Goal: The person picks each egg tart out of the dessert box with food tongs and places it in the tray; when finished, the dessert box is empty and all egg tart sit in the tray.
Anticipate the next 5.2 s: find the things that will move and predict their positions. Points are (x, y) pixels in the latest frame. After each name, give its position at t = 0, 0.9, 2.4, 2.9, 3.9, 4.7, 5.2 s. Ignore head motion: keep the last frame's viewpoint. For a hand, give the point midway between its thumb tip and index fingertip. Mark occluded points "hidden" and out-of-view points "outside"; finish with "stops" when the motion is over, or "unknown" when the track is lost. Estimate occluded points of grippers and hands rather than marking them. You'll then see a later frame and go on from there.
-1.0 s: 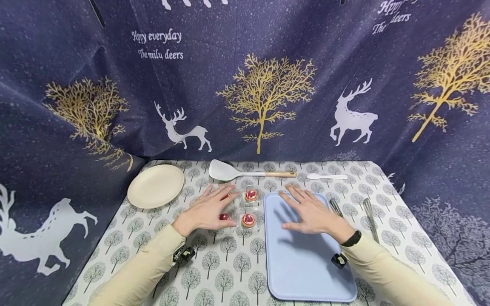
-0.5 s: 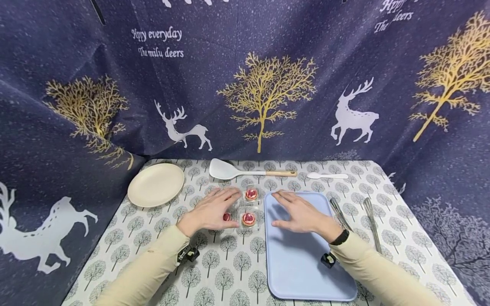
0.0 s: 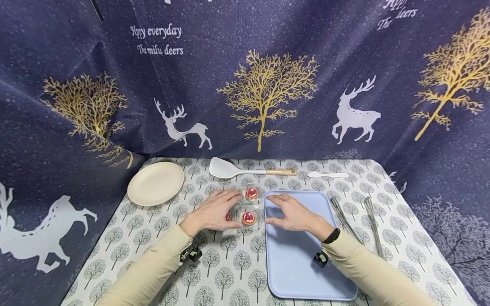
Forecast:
right hand: (266, 209) (257, 208) stops

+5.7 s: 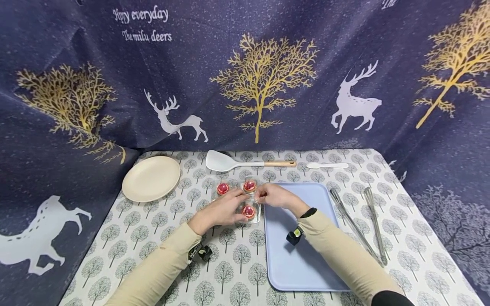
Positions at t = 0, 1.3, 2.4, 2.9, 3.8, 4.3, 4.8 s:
right hand: (256, 202) (258, 202) (256, 204) (256, 209) (255, 211) (256, 214) (254, 220)

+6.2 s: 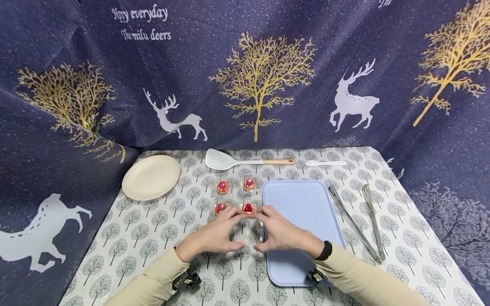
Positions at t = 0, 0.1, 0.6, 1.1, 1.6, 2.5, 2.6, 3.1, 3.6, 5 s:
left hand: (246, 231) (246, 232) (246, 233) (247, 234) (247, 234) (244, 220) (243, 215) (240, 198) (240, 190) (245, 183)
right hand: (250, 233) (250, 234) (251, 235) (251, 237) (253, 236) (254, 209) (254, 205) (255, 187) (255, 176) (255, 173)

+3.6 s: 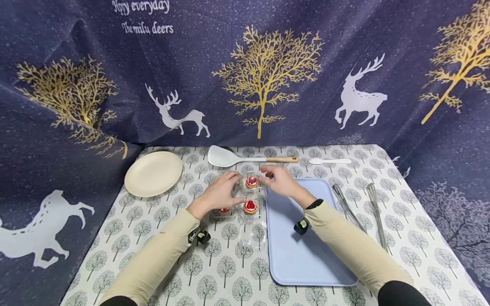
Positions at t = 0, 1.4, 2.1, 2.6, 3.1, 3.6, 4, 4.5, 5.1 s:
left hand: (243, 188) (248, 181) stops

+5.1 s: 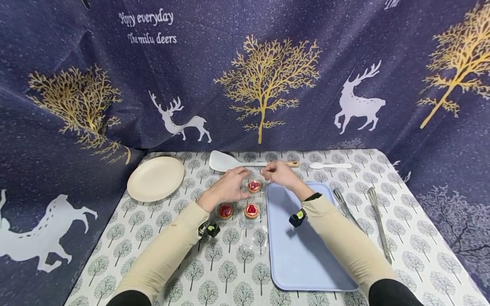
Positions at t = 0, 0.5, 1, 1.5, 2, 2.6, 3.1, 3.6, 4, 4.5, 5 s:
clear plastic dessert box lid: (255, 184) (255, 184) (257, 185) (256, 187) (256, 190) (256, 193) (256, 197) (256, 201) (256, 207) (257, 219) (260, 233)
left hand: (251, 184) (252, 185) (252, 187) (251, 189) (253, 192) (254, 196) (255, 198) (253, 204) (254, 204) (251, 213) (253, 228)
right hand: (262, 174) (262, 177) (262, 178) (261, 187) (261, 191) (261, 195) (262, 198) (262, 202) (263, 206) (263, 220) (262, 234)

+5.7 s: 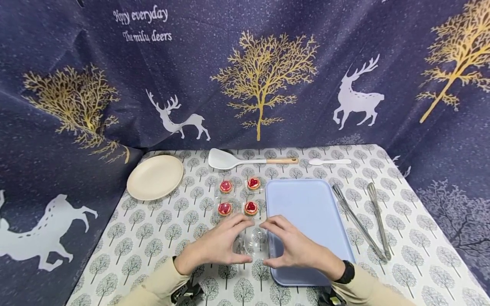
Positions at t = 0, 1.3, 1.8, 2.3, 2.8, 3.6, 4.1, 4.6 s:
clear plastic dessert box lid: (257, 243) (256, 262) (257, 266) stops
left hand: (253, 243) (251, 266) (251, 269) (251, 269) (251, 269) (239, 245) (231, 225) (226, 212)
right hand: (260, 247) (259, 266) (258, 270) (258, 270) (258, 271) (250, 242) (245, 224) (237, 207)

